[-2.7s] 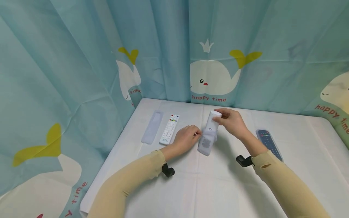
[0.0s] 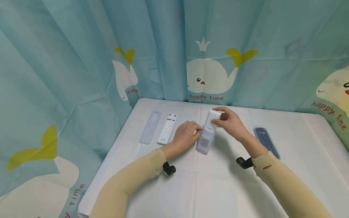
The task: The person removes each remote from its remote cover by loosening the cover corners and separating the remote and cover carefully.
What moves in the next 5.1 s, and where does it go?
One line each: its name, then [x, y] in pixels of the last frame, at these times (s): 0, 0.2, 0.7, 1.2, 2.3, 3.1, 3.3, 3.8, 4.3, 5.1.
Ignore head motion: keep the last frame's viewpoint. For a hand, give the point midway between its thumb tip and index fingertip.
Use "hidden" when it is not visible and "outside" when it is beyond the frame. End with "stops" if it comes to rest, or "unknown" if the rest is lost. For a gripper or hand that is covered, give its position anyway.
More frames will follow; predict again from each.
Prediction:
white remote control: [209, 131] [209, 131] [208, 130] [207, 128] [208, 126] [212, 122] [211, 123] [211, 125] [211, 126] [210, 128]
left hand: [200, 131] [200, 132] [198, 137] [207, 134] [208, 135] [202, 130] [203, 128] [203, 132] [205, 133] [210, 137]
right hand: [212, 115] [212, 114] [211, 113] [210, 110] [211, 107] [219, 103] [217, 104] [216, 106] [216, 107] [214, 110]

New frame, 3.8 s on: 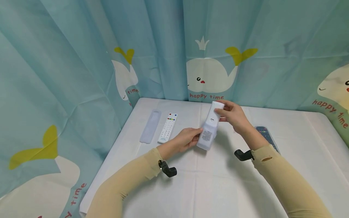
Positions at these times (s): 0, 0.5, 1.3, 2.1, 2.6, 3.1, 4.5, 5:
translucent silicone remote cover: [207, 137] [208, 138] [209, 140] [208, 142] [209, 143] [208, 146] stops
left hand: [203, 131] [205, 132] [210, 136] [209, 139] [209, 142] [208, 143] [208, 139] [207, 139]

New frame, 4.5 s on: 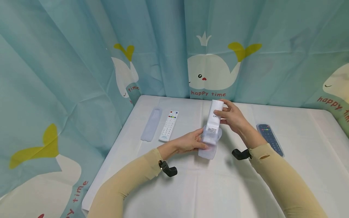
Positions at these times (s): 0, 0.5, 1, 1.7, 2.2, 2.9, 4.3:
translucent silicone remote cover: [209, 144] [208, 146] [208, 145] [206, 148] [206, 147] [205, 151] [201, 152]
left hand: [210, 138] [208, 138] [208, 136] [207, 138] [208, 138] [208, 142] [204, 143]

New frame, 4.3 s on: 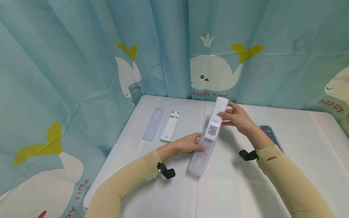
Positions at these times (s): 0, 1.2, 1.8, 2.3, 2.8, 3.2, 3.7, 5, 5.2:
white remote control: [216, 119] [226, 111] [220, 113] [215, 118] [209, 129] [209, 132] stops
translucent silicone remote cover: [203, 152] [198, 146] [195, 146] [192, 144] [191, 142] [191, 142] [192, 138] [194, 131] [193, 131]
left hand: [206, 143] [198, 136] [195, 136] [192, 134] [191, 133] [190, 133] [191, 129] [194, 123] [192, 124]
right hand: [221, 107] [229, 105] [223, 111] [217, 118] [214, 130] [213, 133] [214, 135] [224, 136] [224, 137]

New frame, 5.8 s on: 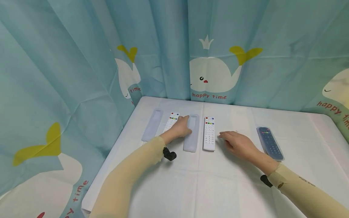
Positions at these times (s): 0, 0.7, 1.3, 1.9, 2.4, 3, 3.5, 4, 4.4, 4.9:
black remote in translucent cover: [270, 144] [270, 144] [270, 144] [270, 144] [270, 143] [270, 144] [258, 139] [242, 132] [238, 128] [238, 124]
left hand: [189, 123] [203, 122] [228, 136] [250, 151] [264, 150] [266, 148] [254, 141] [238, 130] [235, 127] [234, 123]
right hand: [223, 140] [235, 134] [261, 127] [278, 132] [278, 138] [275, 140] [265, 137] [248, 130] [242, 127] [241, 124]

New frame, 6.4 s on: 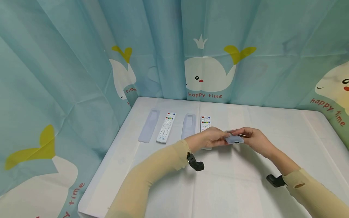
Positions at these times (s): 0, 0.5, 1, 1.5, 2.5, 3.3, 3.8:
left hand: [231, 137] [231, 139] [229, 138] [228, 129] [232, 123] stops
right hand: [235, 137] [239, 133] [237, 135] [236, 130] [238, 119] [240, 117] [236, 117]

